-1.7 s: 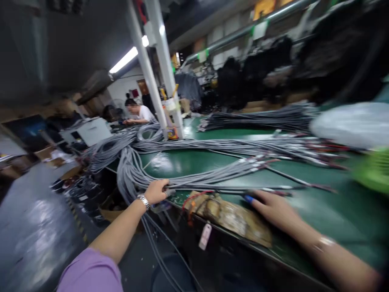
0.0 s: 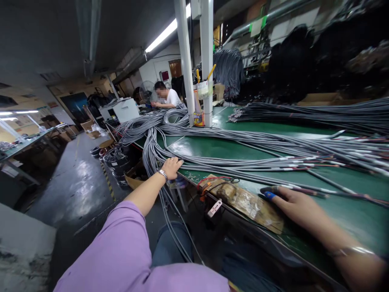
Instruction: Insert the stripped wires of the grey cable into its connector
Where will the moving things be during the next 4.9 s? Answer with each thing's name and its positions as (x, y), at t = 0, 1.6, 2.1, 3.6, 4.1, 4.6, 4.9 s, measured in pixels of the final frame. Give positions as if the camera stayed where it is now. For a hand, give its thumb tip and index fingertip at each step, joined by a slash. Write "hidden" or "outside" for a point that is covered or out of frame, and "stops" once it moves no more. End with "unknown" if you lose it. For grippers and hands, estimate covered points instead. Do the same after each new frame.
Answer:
grey cable bunch with stripped wires: hidden hidden (175, 245) (147, 248) (190, 259) (198, 237) (201, 239)
right hand: (266, 194)/(266, 198) (271, 194)/(269, 187) (263, 212)/(259, 200) (206, 263)/(208, 269) (192, 248)/(194, 257) (188, 256)/(195, 249) (195, 250)/(192, 249)

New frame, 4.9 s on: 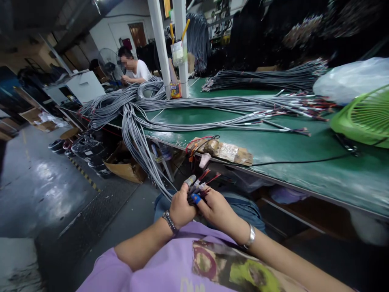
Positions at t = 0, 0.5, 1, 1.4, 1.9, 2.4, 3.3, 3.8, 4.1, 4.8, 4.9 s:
grey cable bunch with stripped wires: (197, 187) (203, 188) (165, 204) (200, 189) (185, 190) (191, 184) (187, 181) (183, 180) (183, 178) (186, 181) (186, 183)
right hand: (194, 195)/(191, 196) (205, 199)/(201, 201) (221, 187)/(220, 191) (203, 187)/(202, 187) (200, 185)/(200, 187) (202, 177)/(203, 184) (197, 178)/(199, 182) (198, 177)/(199, 182) (201, 177)/(203, 183) (200, 174)/(202, 179) (205, 171)/(206, 176)

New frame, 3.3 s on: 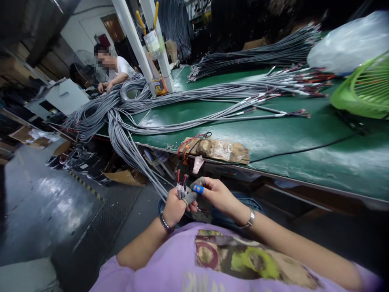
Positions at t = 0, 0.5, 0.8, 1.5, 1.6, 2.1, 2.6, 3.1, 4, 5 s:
grey cable bunch with stripped wires: (183, 191) (178, 191) (178, 188) (181, 191) (182, 193) (179, 180) (184, 177) (180, 186) (180, 181) (184, 189)
left hand: (198, 192)/(195, 201) (191, 187)/(192, 198) (191, 185)/(190, 196) (195, 190)/(194, 202) (195, 191)/(194, 204) (195, 183)/(191, 190) (200, 181)/(196, 186) (196, 186)/(193, 193) (194, 179)/(194, 187) (198, 188)/(197, 198)
right hand: (192, 188)/(195, 190) (193, 186)/(196, 190) (197, 186)/(200, 190) (195, 181)/(198, 186) (200, 177)/(203, 182) (203, 159)/(197, 170) (200, 157)/(196, 165) (204, 158)/(198, 168) (204, 159)/(198, 170) (198, 183)/(198, 185)

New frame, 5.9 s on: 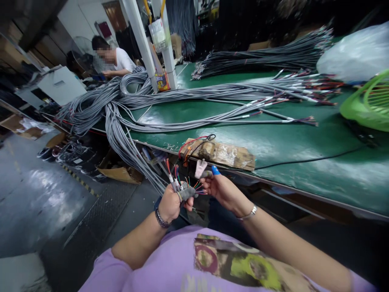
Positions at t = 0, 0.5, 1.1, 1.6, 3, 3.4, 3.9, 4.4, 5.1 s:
grey cable bunch with stripped wires: (179, 187) (182, 181) (184, 181) (181, 187) stops
left hand: (195, 189)/(191, 195) (200, 186)/(194, 192) (201, 185)/(196, 190) (199, 188)/(194, 197) (194, 182)/(192, 191) stops
right hand: (210, 168)/(202, 177) (203, 165)/(199, 173) (206, 162)/(197, 170) (206, 162)/(198, 170) (204, 165)/(198, 170) (208, 161)/(196, 171) (209, 160)/(197, 170) (205, 164)/(198, 169) (204, 162)/(198, 166)

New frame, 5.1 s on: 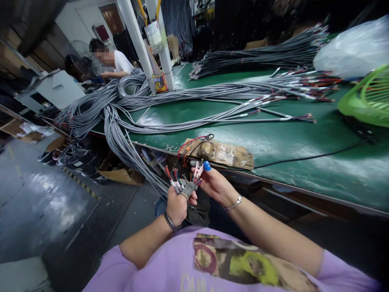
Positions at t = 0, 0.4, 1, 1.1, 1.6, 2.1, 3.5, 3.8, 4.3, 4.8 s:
grey cable bunch with stripped wires: (180, 187) (180, 193) (180, 193) (180, 193) (177, 190) (178, 185) (183, 194) (176, 192) (178, 185) (180, 187)
left hand: (193, 182)/(192, 192) (194, 189)/(194, 199) (195, 192)/(195, 203) (195, 192)/(195, 202) (191, 188)/(192, 198) (194, 186)/(194, 191) (196, 191)/(196, 201) (191, 186)/(191, 195) (194, 182)/(194, 190) (195, 185)/(195, 193)
right hand: (203, 162)/(197, 167) (198, 186)/(197, 188) (196, 190)/(194, 188) (195, 190)/(193, 189) (196, 189)/(199, 192) (201, 166)/(197, 175) (197, 188)/(201, 191) (201, 181)/(202, 187) (207, 162)/(196, 173) (208, 162)/(198, 171)

